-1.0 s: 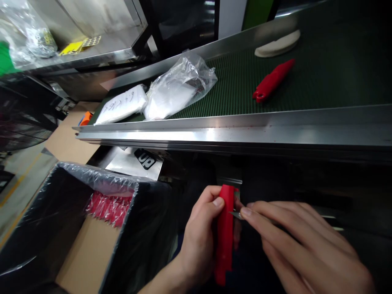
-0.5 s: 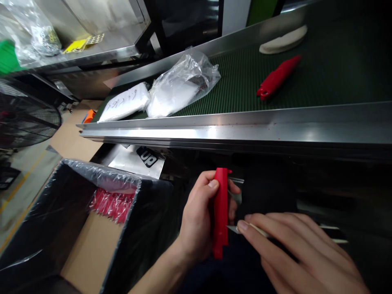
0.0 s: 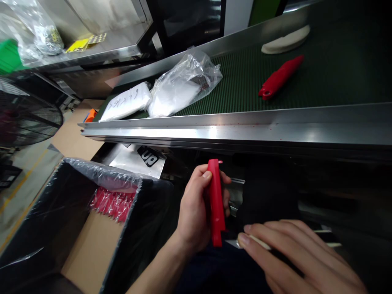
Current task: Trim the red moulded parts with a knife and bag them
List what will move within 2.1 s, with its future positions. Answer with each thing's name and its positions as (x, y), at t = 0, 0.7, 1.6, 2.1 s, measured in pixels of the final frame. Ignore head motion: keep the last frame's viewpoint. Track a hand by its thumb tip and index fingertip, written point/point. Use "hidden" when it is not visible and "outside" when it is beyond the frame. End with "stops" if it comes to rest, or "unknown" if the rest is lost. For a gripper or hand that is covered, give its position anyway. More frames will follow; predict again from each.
red moulded plastic part: (216, 203) (227, 231) (232, 238) (226, 238)
cream-handled trimming knife: (271, 245) (285, 195) (288, 201) (290, 200)
left hand: (211, 171)/(220, 173) (251, 218)/(236, 207) (244, 220)/(251, 212) (233, 215)/(245, 214)
right hand: (274, 257)/(245, 244) (274, 212)/(254, 196) (279, 216)/(257, 200) (283, 216)/(265, 206)

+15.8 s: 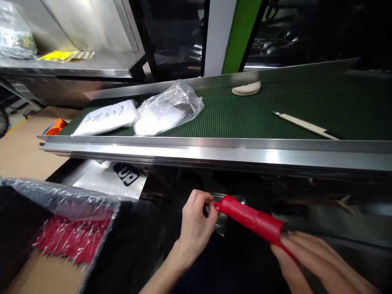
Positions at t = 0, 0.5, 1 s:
small clear plastic bag: (227, 212) (241, 213) (248, 203)
left hand: (209, 207)/(215, 205) (217, 205)/(220, 208) (226, 206)/(227, 210)

